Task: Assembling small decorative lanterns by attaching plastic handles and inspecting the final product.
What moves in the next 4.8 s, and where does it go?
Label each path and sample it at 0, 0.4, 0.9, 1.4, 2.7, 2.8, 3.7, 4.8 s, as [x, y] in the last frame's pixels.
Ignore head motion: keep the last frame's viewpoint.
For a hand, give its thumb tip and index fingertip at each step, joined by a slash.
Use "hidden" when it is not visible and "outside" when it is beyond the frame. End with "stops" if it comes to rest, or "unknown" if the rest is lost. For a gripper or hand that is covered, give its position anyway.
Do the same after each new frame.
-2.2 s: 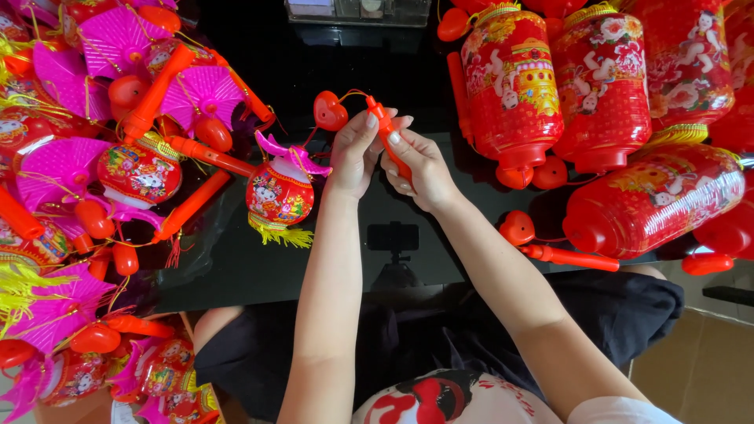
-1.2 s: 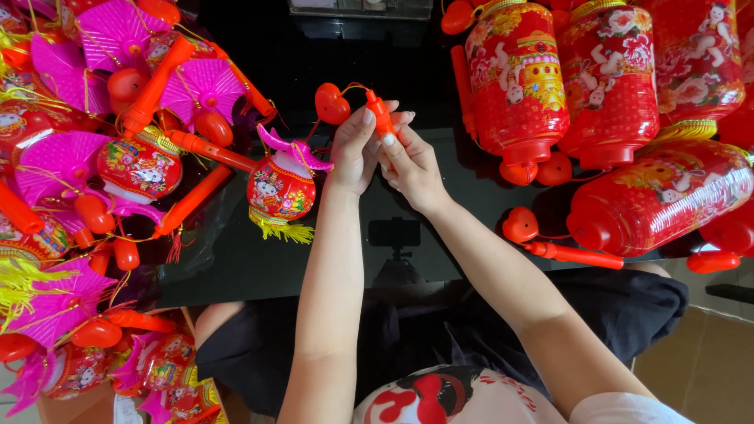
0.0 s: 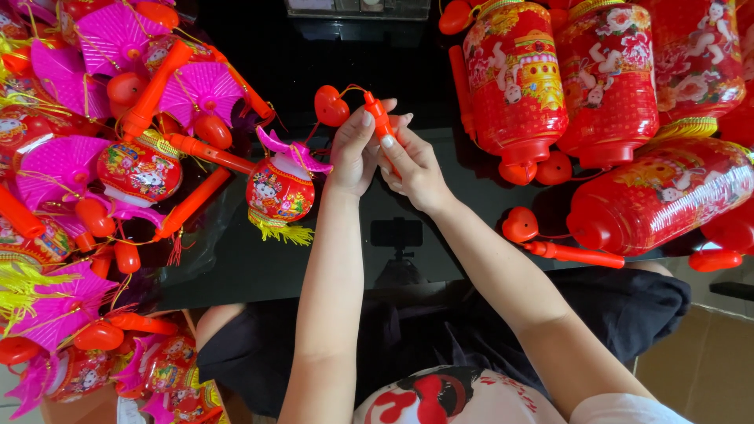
red plastic lantern handle: [386, 133] [381, 129] [404, 124] [395, 132] [390, 132] [389, 132] [387, 128] [373, 138]
left hand: [371, 113]/[392, 98] [345, 102]/[359, 88] [360, 103]/[375, 99] [355, 102]/[371, 101] [348, 99]/[366, 100] [349, 100]/[366, 100] [346, 95]/[364, 96] [340, 97]/[362, 97]
right hand: [385, 134]/[376, 149] [391, 130]/[384, 155] [406, 123]/[409, 116] [390, 139]/[404, 125] [388, 144]/[402, 140] [388, 141]/[400, 145] [390, 137]/[408, 143] [407, 124]/[405, 90]

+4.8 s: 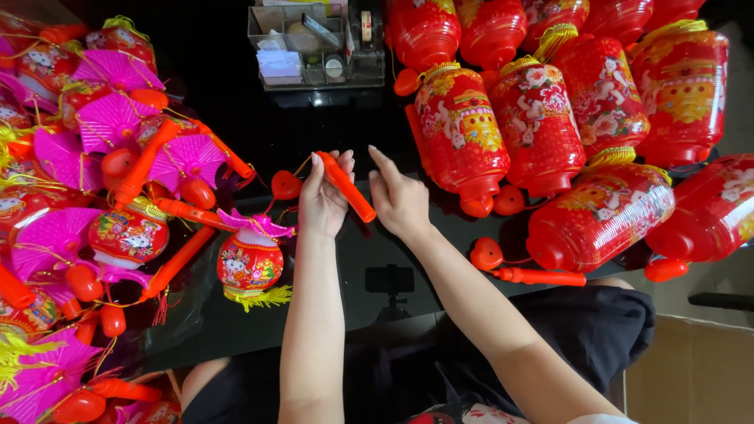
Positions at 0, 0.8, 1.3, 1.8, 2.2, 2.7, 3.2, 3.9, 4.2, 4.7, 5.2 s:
red plastic lantern handle: [348, 188] [349, 189] [349, 191] [350, 191] [353, 190] [355, 175] [355, 175] [336, 196] [327, 229] [336, 135] [344, 111]
blue and white AA battery: hidden hidden hidden hidden hidden hidden hidden [319, 174] [320, 185] [321, 191] [328, 191]
left hand: [315, 156]/[335, 154] [320, 154]/[342, 153] [320, 155]/[341, 153] [321, 154]/[343, 152] [324, 155]/[344, 150] [313, 153]/[328, 147] [312, 154]/[326, 149] [301, 157]/[318, 151] [299, 161]/[314, 153] [313, 155]/[330, 148] [321, 154]/[346, 141]
right hand: [375, 175]/[370, 146] [363, 190]/[368, 182] [367, 181]/[376, 147] [365, 186]/[372, 162] [370, 176]/[373, 179] [362, 181]/[365, 176] [360, 181]/[363, 177] [352, 214]/[340, 216] [332, 242]/[325, 251] [332, 121]/[339, 83] [344, 98]/[350, 71]

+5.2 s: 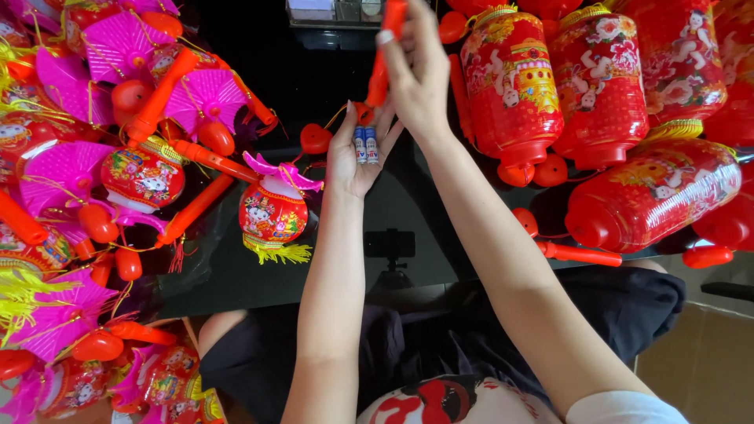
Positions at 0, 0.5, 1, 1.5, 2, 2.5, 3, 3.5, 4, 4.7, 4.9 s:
small round red lantern with pink roof: [273, 208] [273, 208] [273, 208] [273, 208] [273, 208] [273, 208] [273, 208] [273, 208] [273, 208] [276, 201] [306, 193]
red plastic lantern handle: [385, 53] [381, 133] [396, 134] [429, 138] [381, 146] [381, 141] [379, 135] [379, 133] [379, 133] [387, 123] [406, 101]
blue and white AA battery: [359, 145] [368, 137] [380, 135] [392, 134] stops
blue and white AA battery: [371, 145] [382, 140] [393, 135] [404, 130] stops
left hand: [350, 104]/[377, 91] [342, 104]/[363, 90] [333, 104]/[345, 89] [347, 108]/[359, 98] [341, 110]/[352, 97] [343, 109]/[351, 90] [339, 111]/[343, 91] [342, 110]/[347, 89] [346, 114]/[351, 91] [362, 125]/[374, 87] [412, 187]/[424, 145]
right hand: [386, 37]/[398, 2] [369, 156]/[378, 124] [397, 144]/[406, 118] [419, 146]/[422, 119] [384, 161]/[386, 153] [387, 158]/[396, 142] [378, 152]/[401, 128] [386, 151]/[400, 141] [390, 149]/[397, 144] [413, 129]/[403, 158] [443, 115]/[439, 131]

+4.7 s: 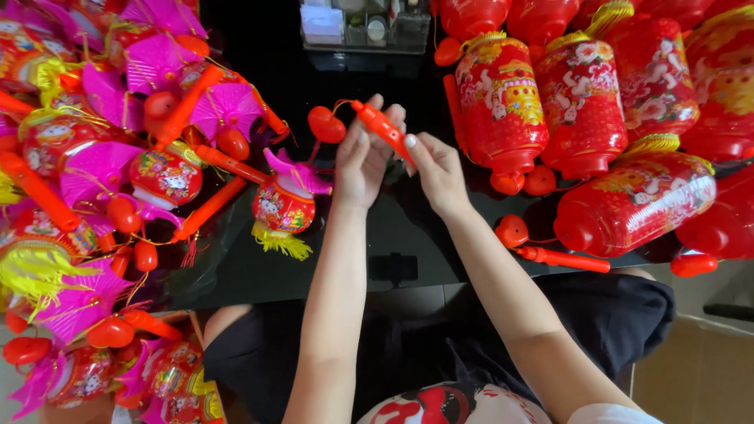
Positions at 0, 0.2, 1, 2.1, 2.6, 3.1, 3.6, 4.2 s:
small round red lantern with pink roof: [285, 200] [312, 191] [428, 220] [407, 153] [440, 152] [452, 137] [485, 184] [476, 191]
red plastic lantern handle: [388, 132] [403, 109] [561, 124] [569, 107] [581, 91] [592, 100] [619, 104] [595, 90]
left hand: [365, 133]/[376, 100] [408, 186]/[421, 151] [446, 237]/[378, 155] [457, 172]/[304, 134] [466, 176]/[344, 130] [438, 187]/[424, 185] [361, 233]/[352, 189] [400, 199]/[396, 179]
right hand: [410, 137]/[402, 164] [435, 121]/[432, 135] [618, 114]/[526, 130] [457, 176]/[503, 139] [475, 156]/[517, 146] [484, 146]/[533, 131] [551, 171]/[566, 132] [547, 146]/[544, 91]

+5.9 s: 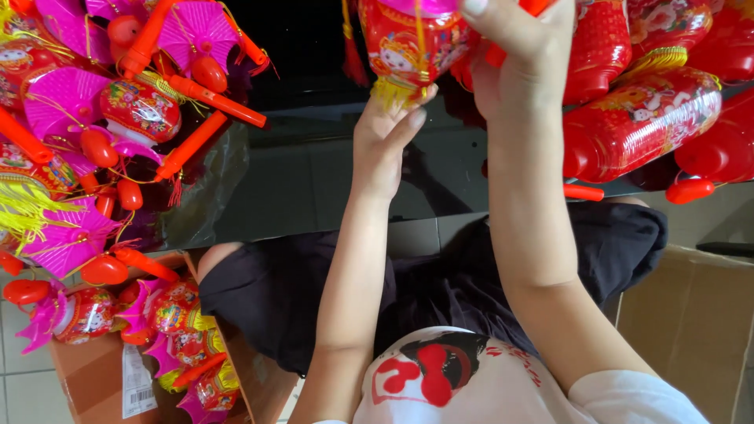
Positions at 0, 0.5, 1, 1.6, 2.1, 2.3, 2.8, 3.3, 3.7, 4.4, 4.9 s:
small round red lantern with pink roof: [412, 29] [408, 26] [427, 23] [368, 68] [363, 75] [360, 73] [332, 90] [319, 102] [300, 101] [310, 136] [312, 126]
red plastic lantern handle: hidden hidden [529, 7] [542, 21] [482, 89] [444, 91] [473, 78] [498, 76] [464, 81] [433, 109] [439, 118]
left hand: [422, 111]/[417, 78] [425, 103]/[402, 79] [406, 108]/[390, 94] [394, 117]/[323, 46] [392, 133]/[297, 63] [405, 117]/[281, 57] [346, 146]/[313, 76] [316, 129]/[311, 71] [289, 143]/[304, 98] [274, 162]/[312, 128] [285, 152]/[316, 114]

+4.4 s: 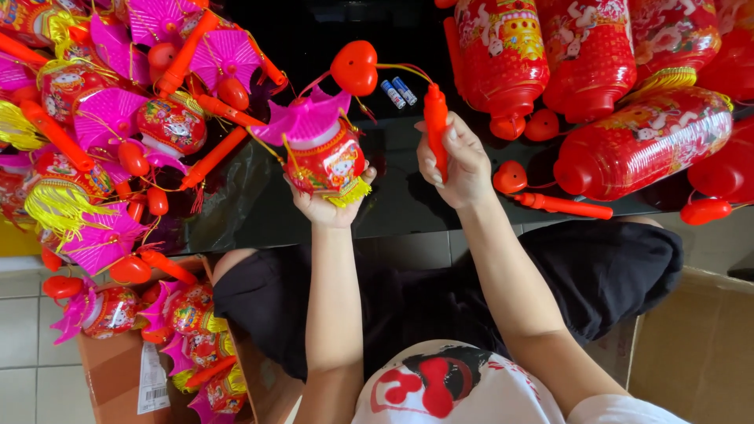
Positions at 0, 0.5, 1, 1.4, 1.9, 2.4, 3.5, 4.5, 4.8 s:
small round red lantern with pink roof: [320, 151] [323, 141] [342, 129] [338, 137] [346, 134] [360, 128] [437, 110] [413, 127] [397, 125]
red plastic lantern handle: [436, 127] [442, 135] [430, 121] [430, 130] [432, 119] [437, 119] [490, 99] [461, 111] [442, 125]
left hand: [288, 174]/[324, 144] [298, 165]/[328, 131] [278, 198]/[299, 163] [277, 206]/[294, 170] [337, 163]/[348, 123] [349, 169]/[354, 126] [389, 159]/[386, 151] [355, 145]/[362, 142] [394, 180]/[357, 118]
right hand: [448, 129]/[421, 127] [450, 145]/[427, 131] [439, 123]/[417, 123] [436, 143]/[424, 131] [438, 127]/[422, 124] [426, 148]/[419, 121] [456, 139]/[441, 131] [424, 153]/[441, 92] [406, 158]/[439, 81]

